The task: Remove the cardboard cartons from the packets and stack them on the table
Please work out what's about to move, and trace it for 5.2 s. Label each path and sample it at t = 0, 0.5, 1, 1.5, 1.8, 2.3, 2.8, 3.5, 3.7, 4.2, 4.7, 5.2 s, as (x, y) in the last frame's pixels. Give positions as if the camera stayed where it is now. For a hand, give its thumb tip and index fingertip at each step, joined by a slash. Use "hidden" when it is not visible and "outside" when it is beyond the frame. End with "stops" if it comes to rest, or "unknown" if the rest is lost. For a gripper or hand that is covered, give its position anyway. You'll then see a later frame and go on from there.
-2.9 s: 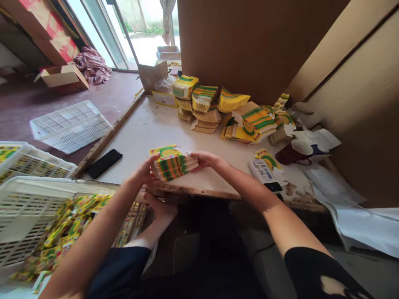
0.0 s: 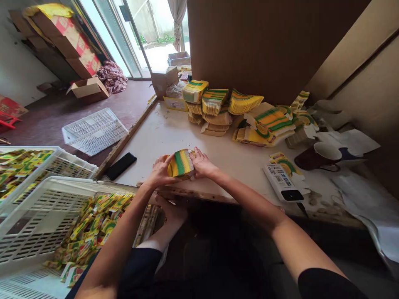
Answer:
left hand: (180, 180)/(175, 154) (179, 179)/(176, 152) (152, 151)/(164, 149) (152, 155)/(166, 154) (153, 155)/(161, 150) (180, 179)/(172, 157) (181, 175)/(173, 155) stops
right hand: (192, 179)/(186, 152) (192, 172)/(185, 148) (192, 170)/(184, 149) (192, 171)/(186, 150) (192, 172)/(184, 150) (190, 173)/(183, 150) (194, 176)/(188, 150) (191, 179)/(187, 157) (199, 170)/(193, 159) (200, 169)/(193, 170) (201, 170)/(195, 171) (193, 170)/(194, 166)

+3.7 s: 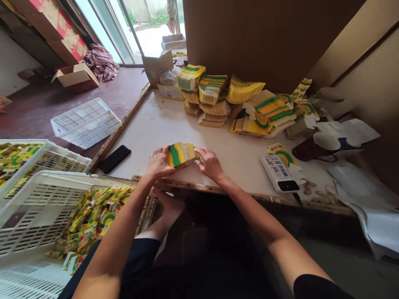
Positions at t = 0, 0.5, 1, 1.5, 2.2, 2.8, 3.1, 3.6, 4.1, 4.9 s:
right hand: (196, 162)/(190, 151) (197, 161)/(190, 162) (198, 162)/(192, 163) (190, 162)/(191, 158) (191, 165)/(191, 160) (195, 166)/(191, 164) (197, 179)/(195, 179) (199, 163)/(192, 160) (196, 163)/(192, 166) (193, 161)/(190, 160)

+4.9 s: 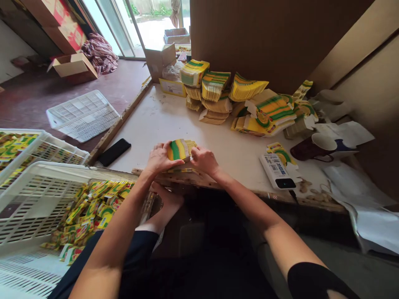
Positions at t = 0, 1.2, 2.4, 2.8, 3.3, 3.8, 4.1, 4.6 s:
left hand: (181, 160)/(171, 142) (180, 155)/(168, 142) (180, 152)/(168, 140) stops
right hand: (193, 157)/(191, 156) (187, 158)/(184, 162) (189, 160)/(190, 157) (194, 157)/(190, 157) (195, 163)/(192, 164) (198, 153)/(191, 151) (195, 151)/(191, 154) (194, 154)/(193, 158)

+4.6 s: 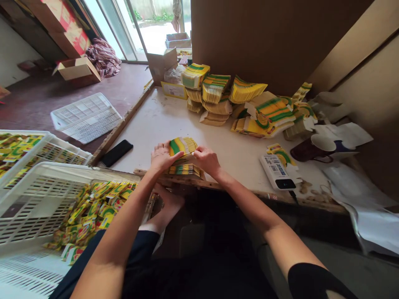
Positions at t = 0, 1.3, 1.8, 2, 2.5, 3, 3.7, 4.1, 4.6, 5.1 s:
right hand: (195, 155)/(194, 159) (184, 156)/(184, 163) (190, 156)/(189, 155) (193, 155)/(189, 155) (198, 168)/(196, 169) (199, 154)/(192, 152) (191, 153)/(191, 150) (187, 153)/(187, 158) (189, 155)/(188, 155) (199, 169)/(195, 168)

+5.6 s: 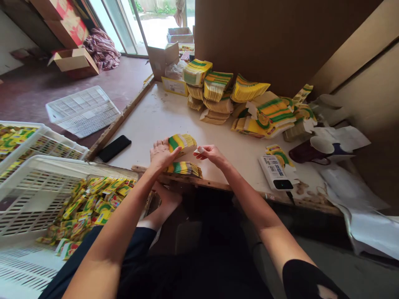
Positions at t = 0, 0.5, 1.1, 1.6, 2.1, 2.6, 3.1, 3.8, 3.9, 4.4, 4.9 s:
right hand: (193, 148)/(193, 155) (194, 155)/(195, 153) (195, 152)/(193, 152) (195, 147)/(196, 153) (198, 146)/(196, 149) (193, 148)/(187, 147) (193, 148)/(188, 148) (186, 146)/(186, 138) (186, 146)/(188, 139) (182, 150)/(187, 141) (195, 157)/(190, 151)

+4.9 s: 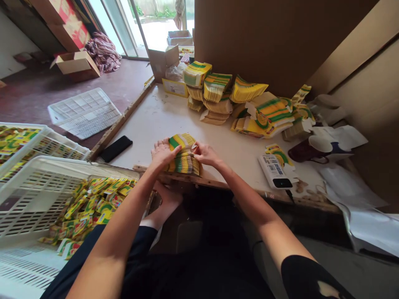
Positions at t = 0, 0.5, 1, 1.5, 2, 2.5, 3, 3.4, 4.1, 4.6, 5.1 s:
right hand: (195, 157)/(190, 151) (196, 148)/(189, 144) (195, 148)/(189, 145) (194, 148)/(189, 147) (187, 147)/(188, 140) (184, 151)/(189, 142) (194, 159)/(190, 152) (197, 147)/(190, 141) (192, 145)/(187, 141) (192, 145)/(188, 146) (192, 146)/(188, 147)

